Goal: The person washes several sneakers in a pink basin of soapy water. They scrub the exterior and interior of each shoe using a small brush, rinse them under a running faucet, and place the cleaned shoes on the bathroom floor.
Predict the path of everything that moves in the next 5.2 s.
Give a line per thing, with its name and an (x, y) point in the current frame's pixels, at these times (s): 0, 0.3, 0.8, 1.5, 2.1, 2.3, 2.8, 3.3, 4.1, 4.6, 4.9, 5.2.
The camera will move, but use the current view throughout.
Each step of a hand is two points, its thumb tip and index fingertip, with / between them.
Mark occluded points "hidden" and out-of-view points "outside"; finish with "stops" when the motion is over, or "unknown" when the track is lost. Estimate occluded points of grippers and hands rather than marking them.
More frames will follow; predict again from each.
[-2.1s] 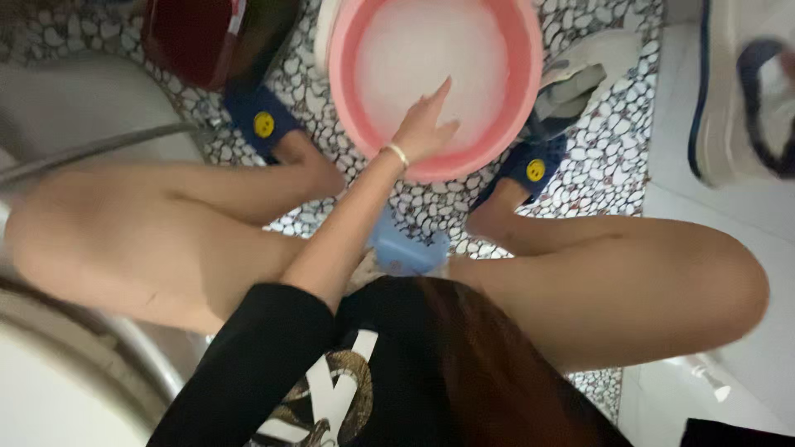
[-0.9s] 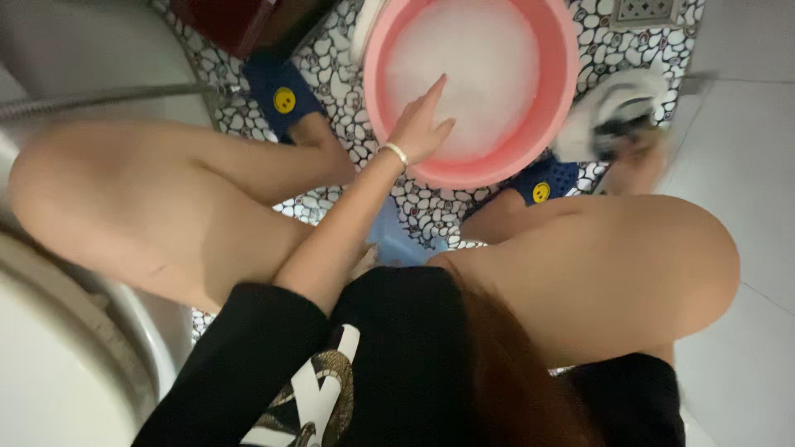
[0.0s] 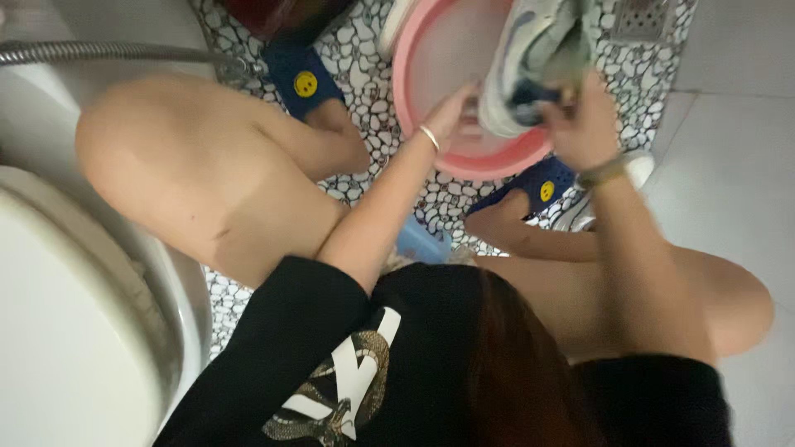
white sneaker with navy swoosh: (537, 60) (510, 69) (492, 93) (481, 98) (485, 96) (483, 100) (462, 95) (465, 104) (475, 105) (475, 95) (485, 90) (478, 95)
small green toothbrush: (581, 60) (499, 99) (499, 123) (510, 88) (515, 94) (516, 96) (476, 91) (528, 96) (477, 125) (494, 105) (503, 95) (493, 92)
left hand: (483, 72)/(497, 83) (464, 63)/(475, 69) (482, 117)/(460, 57) (442, 117)/(444, 65) (481, 139)/(488, 85) (463, 125)/(465, 62) (428, 75)/(420, 68) (455, 90)/(445, 84) (445, 97)/(438, 77) (460, 163)/(437, 85) (464, 173)/(457, 85) (455, 174)/(445, 93)
right hand: (542, 105)/(567, 90) (467, 135)/(486, 123) (466, 148)/(480, 144) (491, 128)/(501, 116) (495, 107)/(486, 103) (478, 123)/(497, 120) (436, 123)/(471, 103) (512, 125)/(513, 121) (487, 132)/(492, 133) (501, 131)/(505, 136) (510, 125)/(514, 129) (508, 119)/(511, 123)

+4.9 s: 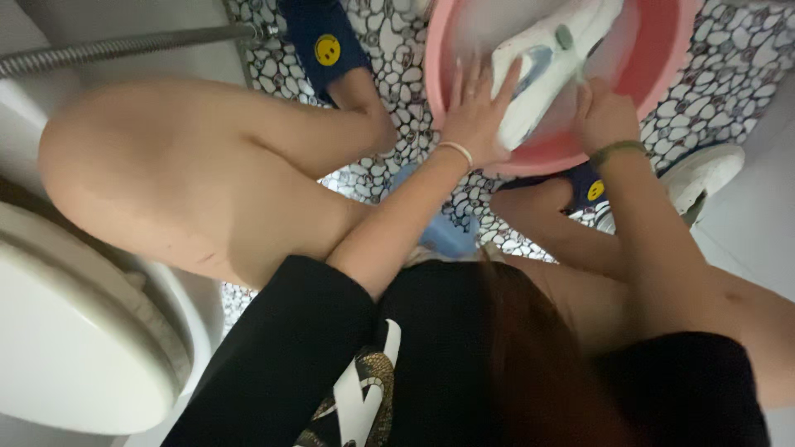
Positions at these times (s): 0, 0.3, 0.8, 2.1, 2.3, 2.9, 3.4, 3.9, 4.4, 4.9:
white sneaker with navy swoosh: (549, 65) (539, 68) (540, 72) (530, 61) (531, 56) (527, 64) (506, 78) (511, 72) (499, 87) (499, 95)
small green toothbrush: (573, 60) (562, 55) (549, 65) (611, 41) (613, 51) (622, 79) (548, 64) (543, 61) (519, 76) hidden
left hand: (508, 157)/(515, 52) (498, 155)/(499, 60) (502, 158)/(497, 63) (474, 129)/(504, 53) (472, 132)/(501, 53) (475, 136)/(502, 54) (477, 137)/(496, 54) (479, 141)/(468, 68) (477, 143)/(468, 81) (475, 139)/(465, 81)
right hand: (574, 100)/(578, 103) (573, 92)/(576, 96) (555, 96)/(560, 100) (594, 41)/(573, 43) (578, 49)/(560, 36) (573, 67)/(591, 43) (536, 69)/(542, 40) (553, 86)/(560, 85) (528, 107)/(529, 79) (531, 92)/(528, 100)

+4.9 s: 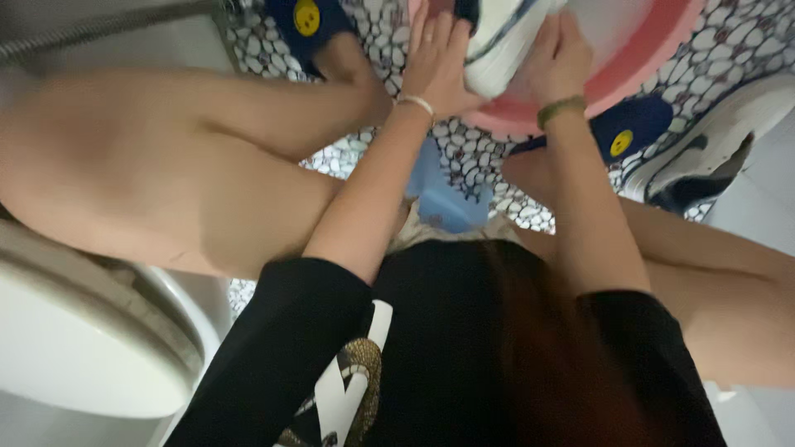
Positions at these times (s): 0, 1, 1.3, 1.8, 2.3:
white sneaker with navy swoosh: (507, 37) (505, 38) (498, 45) (492, 48) (496, 42)
left hand: (484, 93)/(466, 25) (487, 41)/(467, 20) (474, 42)/(462, 12) (471, 46)/(460, 8) (476, 33)/outside
right hand: (544, 30)/(542, 40) (545, 51)/(545, 43) (532, 68)/(537, 75) (535, 73)/(537, 77) (544, 75)/(545, 82)

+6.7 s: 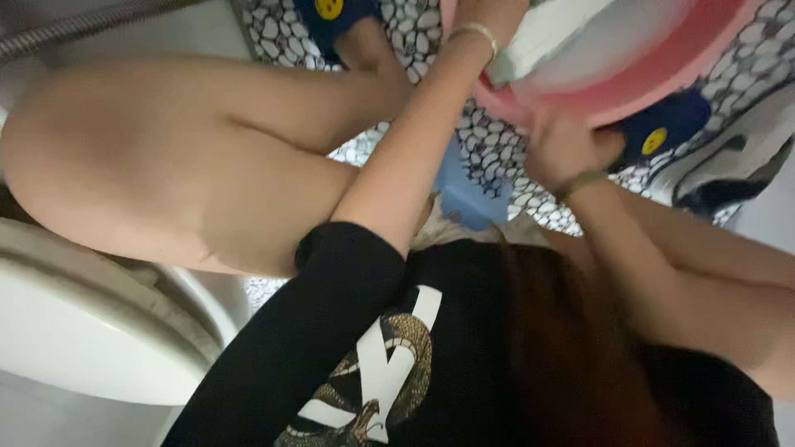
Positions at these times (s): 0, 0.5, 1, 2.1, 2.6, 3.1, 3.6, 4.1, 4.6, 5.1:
white sneaker with navy swoosh: hidden (555, 16) (550, 20) outside outside outside outside outside (549, 6) outside
small green toothbrush: (517, 94) outside (588, 10) outside outside outside outside (572, 32) (561, 11) hidden
right hand: (551, 91)/(552, 97) (636, 16)/(631, 24) (607, 27)/(609, 38) outside (609, 13)/outside (547, 31)/(570, 11) (555, 47)/(561, 46) (541, 51)/(547, 48) (554, 47)/(553, 44) (527, 18)/(543, 11)

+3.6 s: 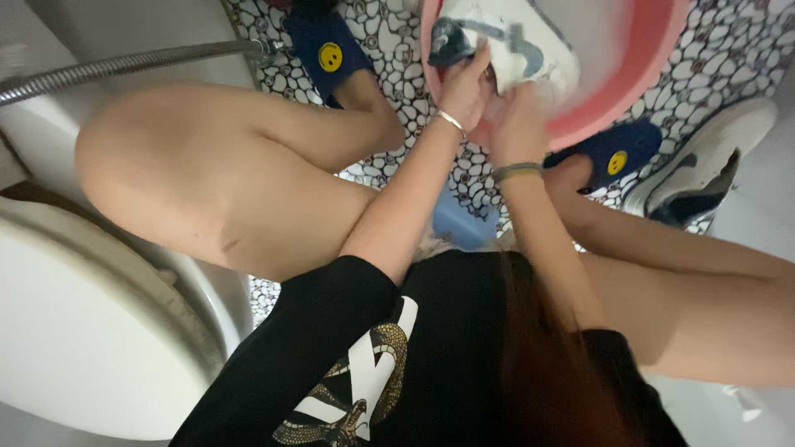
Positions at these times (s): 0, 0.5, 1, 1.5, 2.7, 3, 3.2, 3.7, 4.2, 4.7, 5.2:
white sneaker with navy swoosh: (507, 43) (514, 56) (518, 70) (522, 58) (529, 3) (535, 36) (529, 38) (527, 14) (537, 15) (537, 14) (536, 20)
pink plastic basin: (554, 32) (554, 32) (554, 32) (554, 32) (564, 21) (606, 17) (667, 23) outside outside outside outside
small green toothbrush: (518, 60) (530, 87) (519, 71) hidden hidden (737, 75) outside outside outside outside outside
left hand: (491, 31)/(502, 22) (482, 28)/(497, 22) (478, 29)/(491, 20) (479, 30)/(491, 53) (530, 45)/(529, 37) (529, 65)/(536, 58) (546, 54)/(549, 40) (545, 36)/(537, 30) (540, 74)/(535, 62) (523, 111)/(527, 66) (566, 18)/(558, 13)
right hand: (517, 98)/(522, 97) (506, 102)/(511, 101) (516, 99)/(516, 97) (491, 77)/(503, 72) (582, 101)/(619, 102) (660, 78)/(695, 82) (760, 58)/(787, 62) outside outside outside (747, 63)/(774, 73)

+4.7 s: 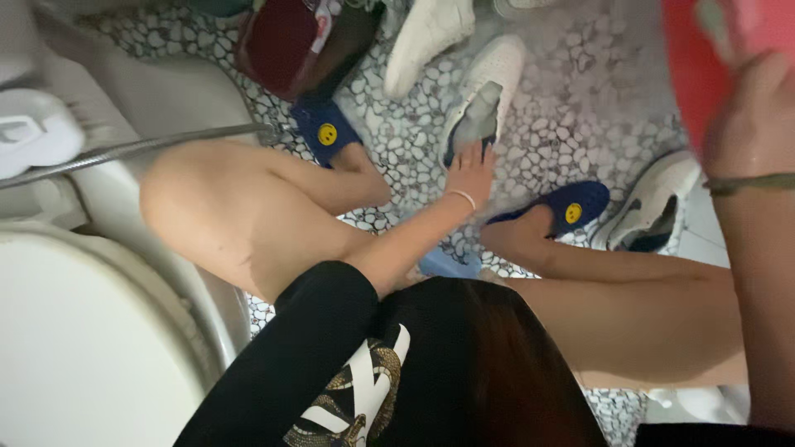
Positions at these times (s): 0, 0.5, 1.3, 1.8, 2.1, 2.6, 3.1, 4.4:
pink plastic basin: (720, 56) (598, 80) (628, 79) (628, 79) (628, 79) (628, 79) (628, 79) (533, 78)
small green toothbrush: (720, 37) (770, 27) outside outside outside outside (639, 48) hidden
left hand: (490, 175)/(488, 139) (508, 104)/(506, 100) unknown
right hand: (747, 96)/(756, 84) (657, 131)/(682, 137) outside/(794, 44) unknown

